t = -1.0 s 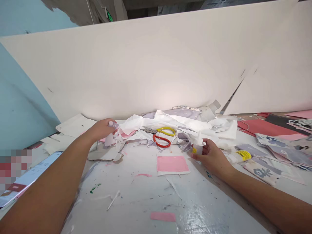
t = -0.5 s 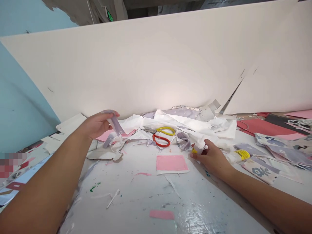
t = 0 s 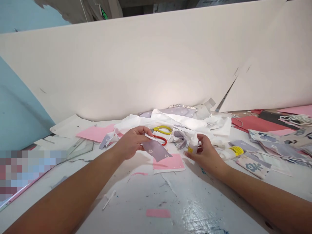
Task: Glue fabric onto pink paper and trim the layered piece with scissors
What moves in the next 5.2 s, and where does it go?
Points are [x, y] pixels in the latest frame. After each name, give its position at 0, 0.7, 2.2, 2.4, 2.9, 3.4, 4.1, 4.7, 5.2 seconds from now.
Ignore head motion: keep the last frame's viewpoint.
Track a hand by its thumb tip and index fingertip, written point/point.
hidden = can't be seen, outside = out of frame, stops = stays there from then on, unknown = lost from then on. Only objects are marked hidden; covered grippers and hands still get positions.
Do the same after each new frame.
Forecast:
narrow purple floral fabric piece: [156, 150] [151, 144] [167, 159] [167, 159] [167, 158] [168, 160] stops
left hand: [152, 140]/[151, 136] [150, 139]/[149, 139] [158, 156]/[153, 156] [158, 155]/[149, 153] [157, 156]/[155, 156] [159, 162]/[155, 157] [158, 164]/[156, 159] stops
right hand: [186, 151]/[194, 137] [214, 146]/[221, 146] [177, 151]/[182, 153] [179, 151]/[187, 154] [181, 156]/[179, 155] [180, 161]/[178, 153] [180, 164]/[176, 154] stops

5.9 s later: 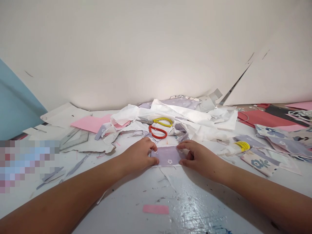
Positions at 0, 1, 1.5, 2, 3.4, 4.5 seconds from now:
narrow purple floral fabric piece: [168, 155] [168, 156] [168, 156] [170, 154] [152, 133] [141, 150]
left hand: [159, 161]/[157, 153] [158, 161]/[156, 152] [157, 160]/[156, 152] [161, 154]/[156, 151] [133, 127]/[142, 125] [94, 149]/[101, 143]
right hand: [182, 160]/[177, 150] [182, 159]/[177, 152] [183, 160]/[177, 151] [184, 159]/[178, 150] [175, 153]/[167, 136] [172, 166]/[171, 170]

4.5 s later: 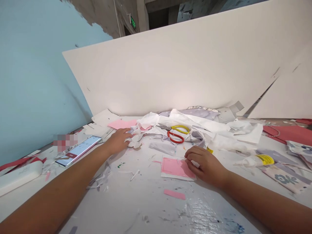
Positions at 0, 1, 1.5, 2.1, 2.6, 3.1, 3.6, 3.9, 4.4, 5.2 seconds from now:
wider purple floral fabric piece: hidden [121, 144] [120, 145] [126, 142] [164, 140] [163, 145] [163, 145] [160, 140] [165, 134] [158, 130]
left hand: [129, 142]/[133, 139] [121, 140]/[126, 136] [117, 133]/[120, 132] [127, 135]/[125, 134] [161, 128]/[158, 128] [157, 141]/[156, 138] [154, 141]/[155, 140] [150, 135]/[149, 136] [170, 140]/[169, 128] [160, 122]/[156, 122]
right hand: [189, 161]/[188, 165] [189, 160]/[189, 165] [188, 160]/[189, 166] [189, 160]/[187, 162] [173, 140]/[175, 143] [174, 144]/[176, 146] [173, 143]/[175, 145] [175, 141]/[177, 139] [175, 140]/[165, 129] [164, 148]/[172, 129]

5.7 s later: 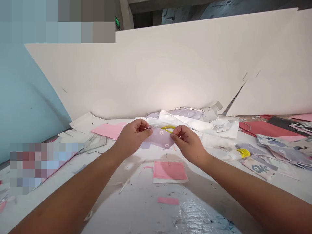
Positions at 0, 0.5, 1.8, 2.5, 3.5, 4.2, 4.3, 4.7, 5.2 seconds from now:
wider purple floral fabric piece: [160, 138] [173, 161] [169, 168] stops
left hand: [152, 129]/[148, 131] [158, 156]/[154, 161] [154, 161]/[150, 165] [154, 162]/[149, 166] [159, 184]/[167, 180] [158, 185]/[164, 179] [158, 178]/[163, 174] [160, 196]/[171, 175] [160, 200]/[172, 172]
right hand: [173, 135]/[175, 137] [189, 154]/[187, 152] [183, 160]/[181, 159] [184, 161]/[179, 159] [183, 186]/[174, 183] [184, 184]/[174, 178] [185, 179]/[174, 169] [187, 199]/[170, 173] [190, 205]/[170, 171]

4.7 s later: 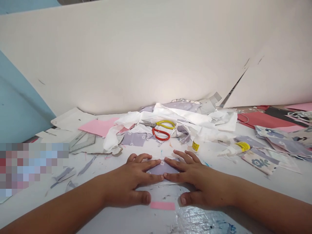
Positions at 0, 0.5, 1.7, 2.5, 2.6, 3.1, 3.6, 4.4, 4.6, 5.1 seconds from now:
left hand: [152, 205]/[165, 177] [152, 210]/[166, 174] [142, 211]/[160, 180] [147, 206]/[161, 176] [145, 200]/[158, 176] [160, 170]/[164, 155] [159, 177]/[159, 155] [164, 182]/[164, 157] [157, 178]/[158, 155] [165, 173]/[167, 155]
right hand: [184, 207]/[165, 175] [188, 215]/[164, 174] [208, 224]/[175, 180] [202, 215]/[174, 174] [206, 215]/[177, 176] [168, 171]/[159, 157] [170, 179]/[164, 157] [168, 180]/[165, 156] unknown

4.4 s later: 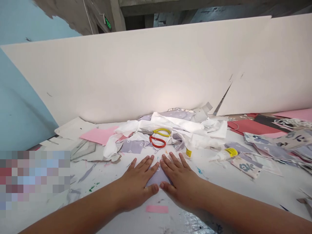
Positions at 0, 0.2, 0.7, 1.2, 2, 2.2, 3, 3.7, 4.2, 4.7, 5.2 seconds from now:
pink paper rectangle with white backing: hidden hidden hidden hidden hidden hidden [161, 186] [160, 166] [160, 161] [167, 147] [160, 173]
left hand: [158, 186]/[159, 163] [152, 182]/[154, 161] [159, 177]/[161, 161] [154, 183]/[152, 157] [142, 177]/[146, 158] [144, 173]/[148, 161] [151, 186]/[154, 189] [150, 165]/[148, 159] [149, 160]/[144, 151] [158, 177]/[157, 162] [158, 172]/[161, 167]

